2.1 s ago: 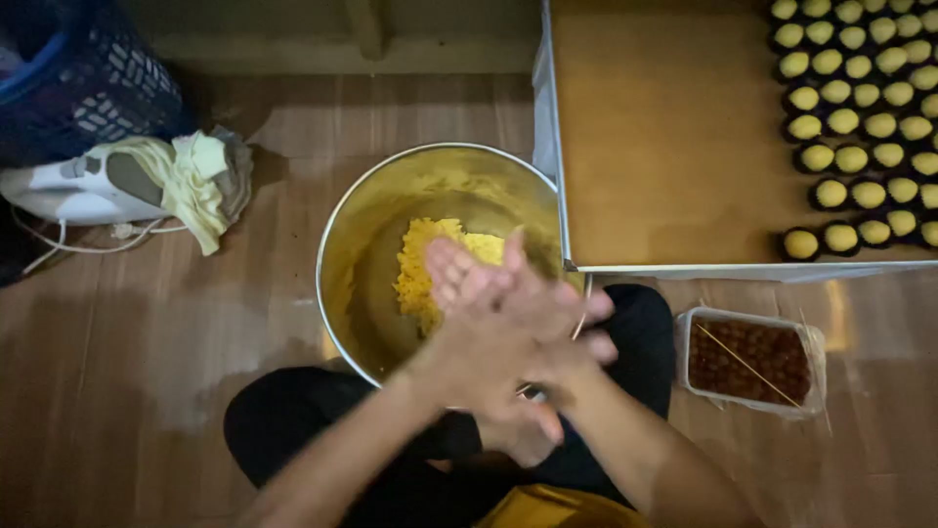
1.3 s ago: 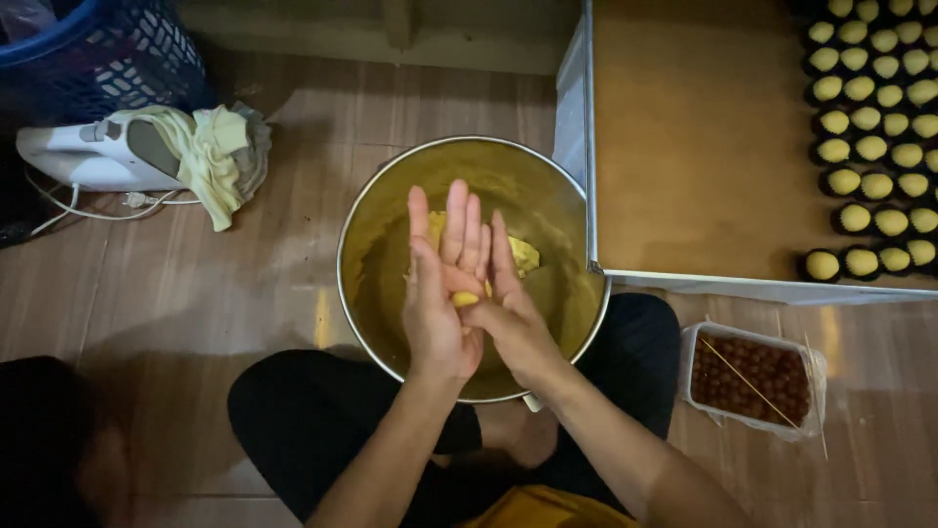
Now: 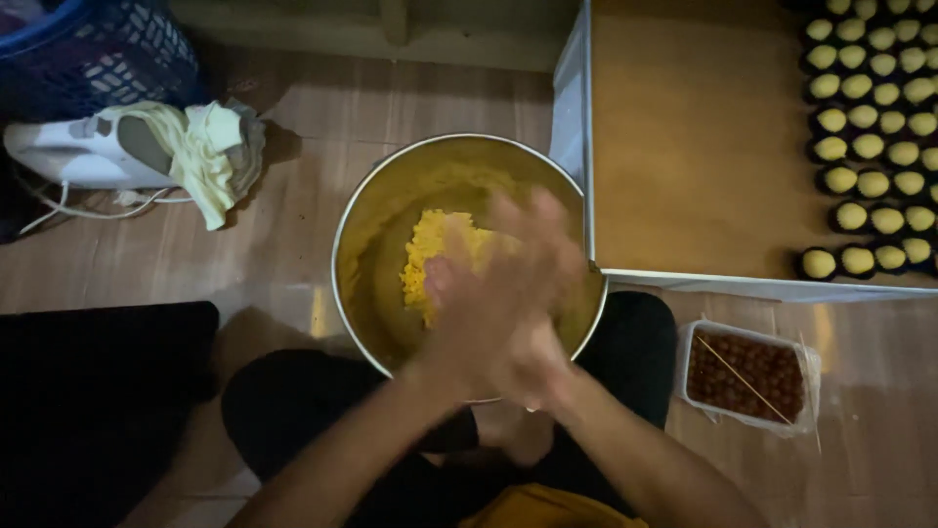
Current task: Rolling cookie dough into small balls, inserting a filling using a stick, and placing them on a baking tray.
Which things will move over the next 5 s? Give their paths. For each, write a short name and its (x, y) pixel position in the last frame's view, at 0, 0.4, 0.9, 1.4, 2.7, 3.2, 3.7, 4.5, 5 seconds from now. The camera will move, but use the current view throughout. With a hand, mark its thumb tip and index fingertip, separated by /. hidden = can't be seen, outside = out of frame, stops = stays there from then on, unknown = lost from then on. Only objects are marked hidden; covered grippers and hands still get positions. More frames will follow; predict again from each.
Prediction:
piece of yellow cookie dough: hidden hidden hidden (479, 344) (452, 340) (465, 355) (465, 351) (437, 328) (410, 329)
left hand: (571, 372)/(562, 263) (595, 379)/(605, 265) (537, 311)/(519, 208) (397, 278)/(482, 232) (387, 268)/(484, 246) (407, 273)/(502, 269) (419, 269)/(510, 272) (396, 264)/(458, 233) (383, 265)/(417, 236)
right hand: (559, 253)/(477, 236) (506, 279)/(438, 282) (546, 266)/(499, 226) (523, 240)/(526, 176) (511, 308)/(489, 273) (498, 363)/(473, 317) (499, 350)/(505, 331) (527, 312)/(528, 299) (520, 320)/(533, 274)

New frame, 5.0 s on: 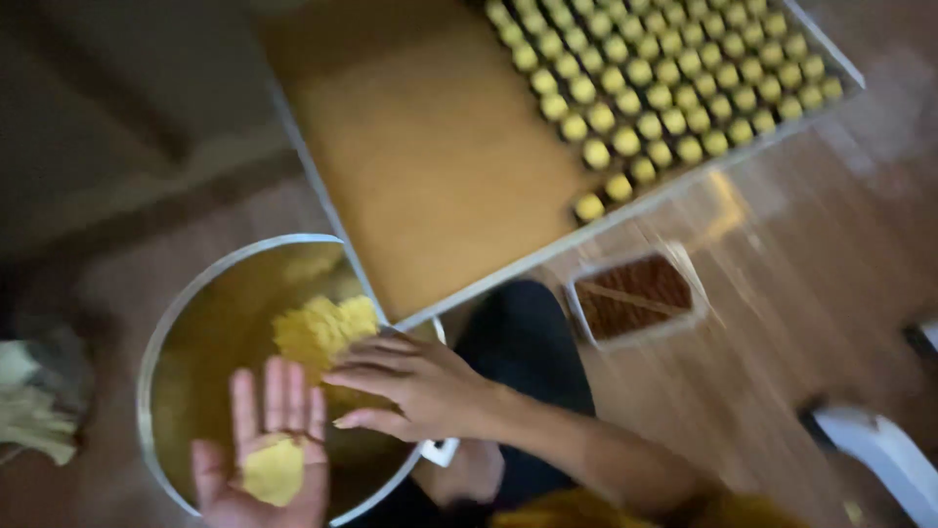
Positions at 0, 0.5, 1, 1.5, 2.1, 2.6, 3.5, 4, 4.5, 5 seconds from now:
piece of yellow cookie dough: (273, 471) (258, 492) (254, 496) (248, 494) (250, 493) (240, 494) (236, 504) (236, 507) (237, 509) (293, 486)
thin wooden skewer: (635, 299) (618, 299) (616, 305) (629, 301) (651, 306) (619, 310) (607, 309) (595, 320) (595, 314) (638, 330)
small brown filling ball: hidden hidden hidden hidden hidden hidden hidden hidden (563, 293) (598, 310)
left hand: (197, 437)/(244, 371) (185, 457)/(230, 409) (179, 459)/(225, 427) (169, 468)/(218, 434) (174, 468)/(219, 441) (170, 473)/(206, 451) (163, 488)/(201, 465) (162, 485)/(199, 464) (166, 498)/(201, 474) (209, 463)/(258, 390)
right hand: (347, 423)/(330, 376) (628, 304)/(629, 295) (632, 306)/(631, 303) (650, 304)/(647, 299) (667, 310)/(665, 306) (631, 314)/(631, 310) (616, 313)/(615, 307) (603, 318)/(602, 318) (606, 321)/(601, 319) (649, 339)/(644, 338)

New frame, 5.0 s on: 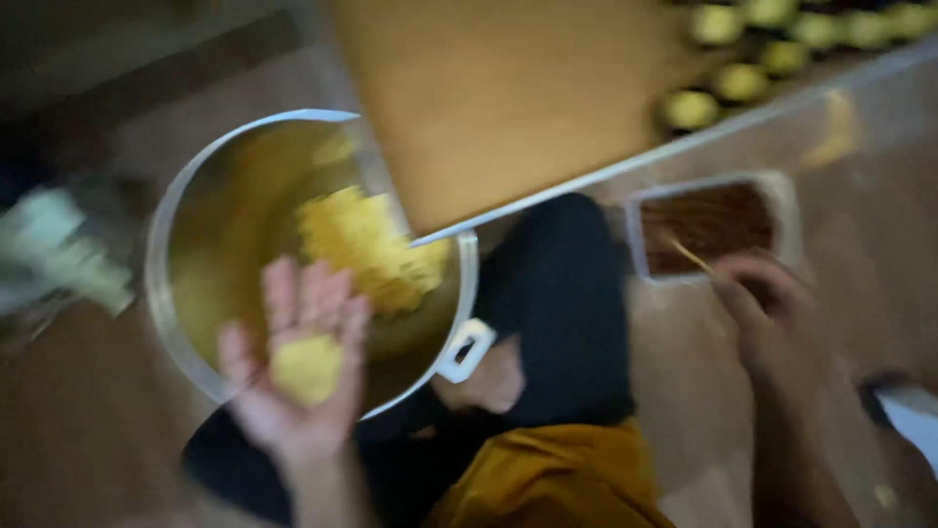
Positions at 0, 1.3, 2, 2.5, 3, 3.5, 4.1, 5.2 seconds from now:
piece of yellow cookie dough: (306, 368) (285, 377) (305, 385) (296, 385) (306, 390) (311, 383) (317, 376) (289, 407)
thin wooden skewer: (706, 267) (789, 241) (686, 291) (666, 300) stops
small brown filling ball: (664, 238) hidden hidden (303, 380) (311, 378) (318, 376) (322, 374) (298, 405)
left hand: (223, 334)/(277, 270) (293, 378)/(253, 258) (306, 372)/(277, 261) (190, 350)/(276, 256) (236, 327)/(311, 260) (242, 321)/(314, 259) (238, 323)/(308, 259) (209, 345)/(289, 267)
right hand: (721, 279)/(713, 277) (782, 263)/(786, 262) (605, 270)/(611, 252) (336, 381)/(306, 358) (320, 395)/(279, 380) (330, 376)/(302, 364) (343, 347)/(306, 331) (319, 385)/(274, 367)

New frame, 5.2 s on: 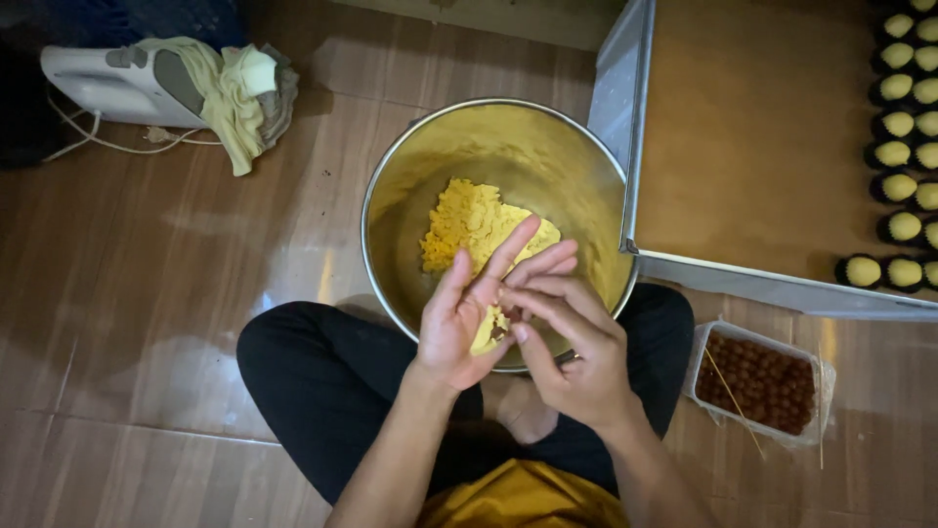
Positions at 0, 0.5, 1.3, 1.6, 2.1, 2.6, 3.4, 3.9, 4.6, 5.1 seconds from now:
piece of yellow cookie dough: (490, 330) (481, 327) (491, 336) (493, 335) (493, 330) (482, 333) (479, 322) (484, 343) (532, 292) (564, 287)
small brown filling ball: (498, 331) hidden hidden hidden hidden hidden hidden hidden (523, 295) (566, 285)
left hand: (458, 247)/(537, 221) (459, 239)/(530, 215) (449, 245)/(528, 216) (460, 245)/(532, 220) (457, 239)/(531, 217) (446, 236)/(509, 210) (428, 237)/(499, 211) (424, 238)/(496, 209) (442, 250)/(504, 213) (570, 317)/(543, 262)
right hand: (521, 325)/(511, 291) (504, 336)/(493, 316) (517, 300)/(516, 286) (530, 311)/(501, 298) (514, 330)/(496, 309) (481, 351)/(485, 328) (481, 354)/(472, 332) (480, 359)/(477, 335) (554, 289)/(535, 269) (594, 286)/(565, 257)

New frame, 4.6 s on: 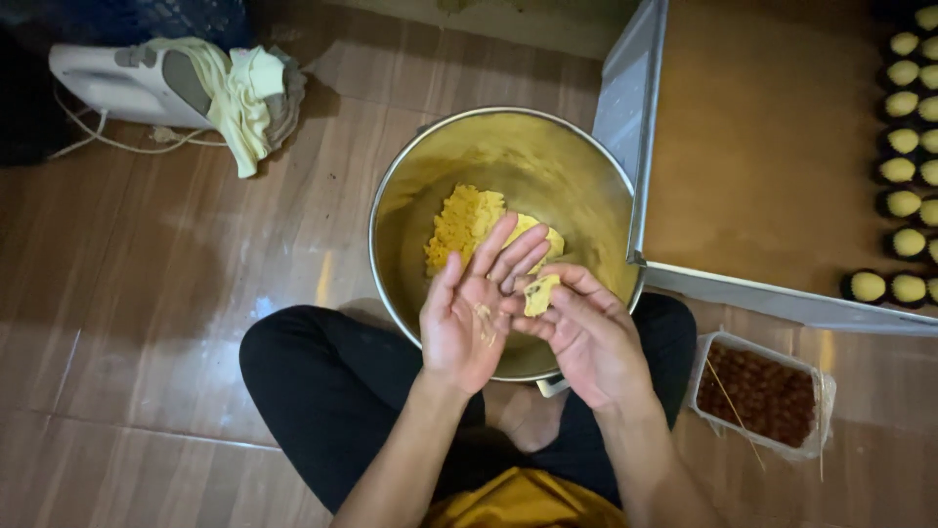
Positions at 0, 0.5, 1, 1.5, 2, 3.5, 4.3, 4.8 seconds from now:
piece of yellow cookie dough: (539, 295) (572, 290) (566, 304) (560, 315) (550, 311) (533, 313) (548, 311) (544, 311)
small brown filling ball: (531, 298) (573, 289) hidden hidden hidden hidden hidden hidden
left hand: (451, 250)/(513, 215) (577, 320)/(552, 265) (581, 325)/(562, 253) (566, 345)/(570, 293) (560, 335)/(564, 287) (551, 333)/(550, 303) (558, 338)/(559, 271) (554, 331)/(558, 287)
right hand: (562, 292)/(543, 272) (601, 290)/(572, 261) (577, 306)/(561, 275) (571, 310)/(569, 258) (553, 322)/(553, 260) (565, 314)/(542, 289) (564, 312)/(555, 268) (583, 306)/(553, 258)

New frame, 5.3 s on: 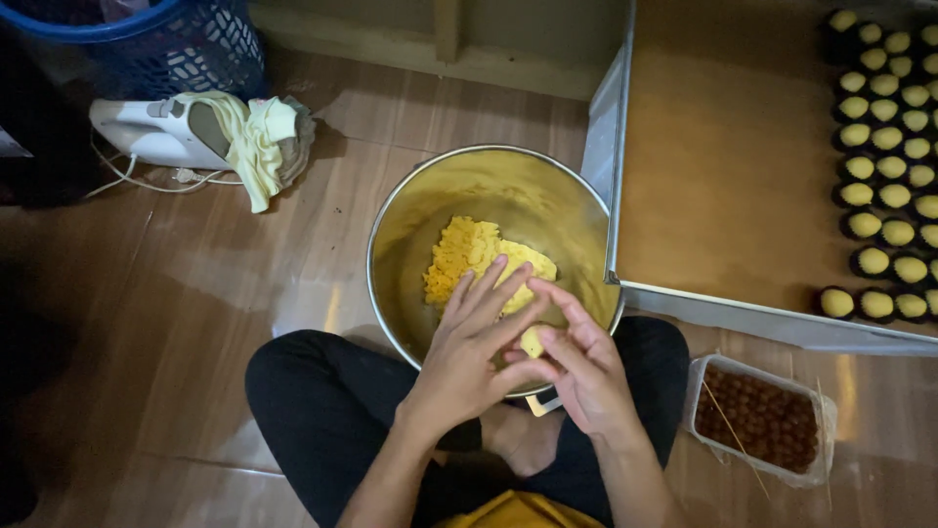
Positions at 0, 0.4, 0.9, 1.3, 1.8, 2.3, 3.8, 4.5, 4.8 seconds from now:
piece of yellow cookie dough: (533, 342) (527, 343) (557, 364) hidden hidden hidden hidden (553, 371) (581, 374)
left hand: (547, 369)/(546, 307) (551, 372)/(549, 320) (595, 383)/(563, 274) (643, 443)/(674, 338) (613, 480)/(666, 364) (656, 401)/(636, 294) outside/(736, 480) (612, 427)/(627, 321) (625, 447)/(660, 325)
right hand: (541, 331)/(531, 281) (545, 337)/(538, 286) (594, 295)/(517, 277) (559, 306)/(474, 294) (628, 343)/(555, 294) (615, 284)/(515, 263) (618, 316)/(510, 279) (634, 314)/(533, 307) (685, 288)/(567, 254)

